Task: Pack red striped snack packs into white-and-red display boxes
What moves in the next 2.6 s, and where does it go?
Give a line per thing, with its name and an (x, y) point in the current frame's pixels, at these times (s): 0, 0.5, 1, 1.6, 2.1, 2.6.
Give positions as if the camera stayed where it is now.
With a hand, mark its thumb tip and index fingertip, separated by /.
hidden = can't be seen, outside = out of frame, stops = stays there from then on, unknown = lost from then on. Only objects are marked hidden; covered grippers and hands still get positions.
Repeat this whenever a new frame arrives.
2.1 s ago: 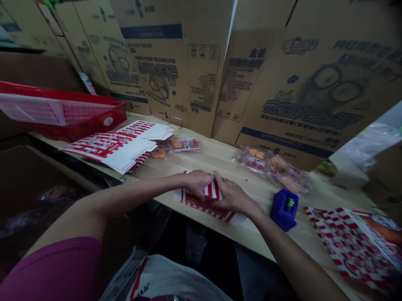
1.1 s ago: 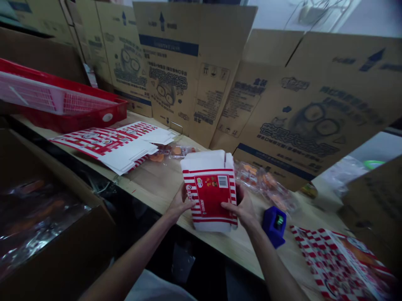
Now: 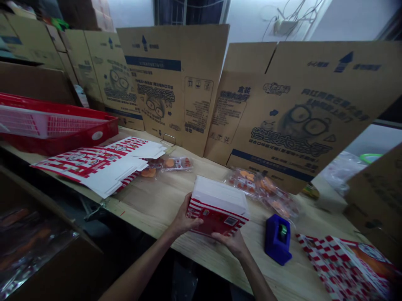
stack of flat red-and-white boxes: (217, 211) (213, 202) (145, 205) (142, 207) (141, 208) (144, 213)
left hand: (202, 222)/(198, 196) (202, 203)/(195, 190) (149, 189)/(145, 184) (167, 206)/(154, 183) (160, 208)/(153, 183) (164, 216)/(151, 189)
right hand: (212, 233)/(215, 218) (209, 218)/(216, 207) (144, 211)/(148, 209) (157, 215)/(158, 221) (171, 232)/(170, 237) (169, 213)/(169, 217)

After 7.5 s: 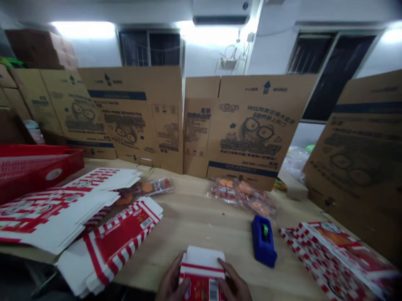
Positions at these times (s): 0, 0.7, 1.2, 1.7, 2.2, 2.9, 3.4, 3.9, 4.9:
red-and-white striped display box: (202, 286) outside outside outside outside outside outside outside outside
left hand: (189, 273)/(191, 250) (188, 270)/(185, 261) (190, 274)/(189, 280) (189, 274)/(189, 278) (191, 283)/(190, 287) (202, 277)/(203, 277) (191, 280)/(195, 273) (192, 267)/(192, 264) (198, 274)/(195, 273)

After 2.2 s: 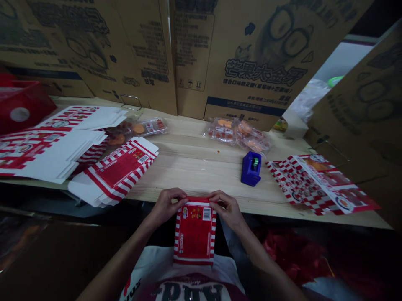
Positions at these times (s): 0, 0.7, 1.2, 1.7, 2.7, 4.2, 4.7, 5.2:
red-and-white striped display box: (195, 231) (197, 227) (194, 226) (194, 223) (168, 228) (176, 186) (183, 186) (190, 186)
clear snack pack with orange pieces: (115, 139) (115, 139) (115, 139) (115, 139) (115, 139) (115, 139) (120, 136) (149, 123)
clear snack pack with orange pieces: (146, 128) (146, 128) (146, 128) (146, 128) (146, 128) (164, 126) (180, 127) (180, 127)
left hand: (188, 199)/(187, 201) (197, 195)/(198, 195) (188, 197)/(192, 193) (189, 190)/(189, 187) (193, 194)/(191, 193) (183, 194)/(188, 185) unknown
right hand: (211, 202)/(211, 203) (259, 175)/(259, 175) unknown

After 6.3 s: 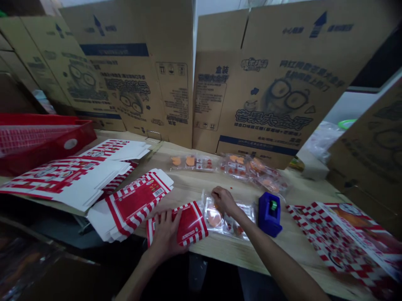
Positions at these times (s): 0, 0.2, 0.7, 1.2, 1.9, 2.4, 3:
red-and-white striped display box: (178, 227) (182, 225) (183, 224) (181, 225) (201, 281) (201, 293) (200, 299)
clear snack pack with orange pieces: (227, 217) (227, 217) (218, 214) hidden hidden hidden hidden
left hand: (184, 246)/(180, 211) (187, 243)/(183, 210) (189, 247)/(185, 210) (188, 248)/(185, 210) (193, 249)/(187, 221) (195, 248)/(189, 252) (191, 246)/(193, 252)
right hand: (214, 195)/(210, 197) (211, 200)/(206, 201) (228, 198)/(223, 193) unknown

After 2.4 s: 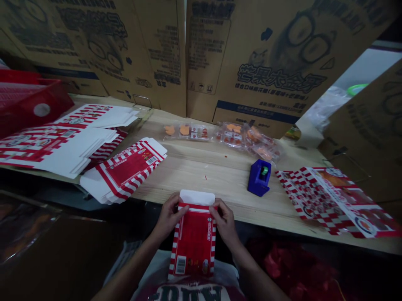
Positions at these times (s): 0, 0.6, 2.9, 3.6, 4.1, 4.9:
red-and-white striped display box: (194, 237) (190, 240) (192, 236) (192, 248) (195, 248) (279, 178)
left hand: (189, 207)/(184, 210) (186, 205)/(187, 209) (193, 202)/(191, 208) (197, 206)/(195, 212) (197, 213)/(198, 209) unknown
right hand: (211, 207)/(213, 212) (211, 205)/(208, 208) (258, 192)/(257, 197) (198, 214)/(204, 205) (200, 210)/(199, 214) (290, 185)/(279, 178)

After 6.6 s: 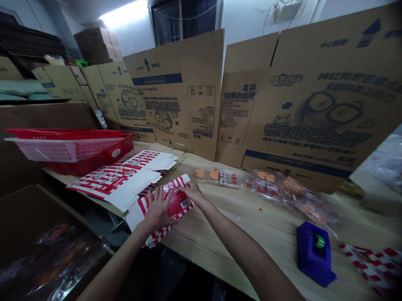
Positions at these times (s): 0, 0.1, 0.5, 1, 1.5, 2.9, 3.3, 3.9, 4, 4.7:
red-and-white striped display box: (165, 206) (165, 206) (170, 202) (189, 196) (226, 245) (228, 287) (228, 288) (228, 296) (228, 296) (233, 300)
left hand: (174, 219)/(172, 189) (174, 219)/(171, 189) (176, 219)/(173, 185) (195, 213)/(180, 176) (218, 234)/(215, 225) (218, 234)/(217, 238) (216, 237)/(214, 223) (219, 242)/(216, 243) (221, 245)/(218, 245) (223, 251)/(222, 255)
right hand: (178, 189)/(180, 189) (176, 190)/(178, 188) (181, 185)/(185, 183) (215, 201)/(220, 183) (240, 233)/(238, 226) (248, 249)/(245, 237) (246, 246)/(245, 248) (246, 251)/(243, 252) (245, 252)/(243, 255) (249, 259)/(249, 262)

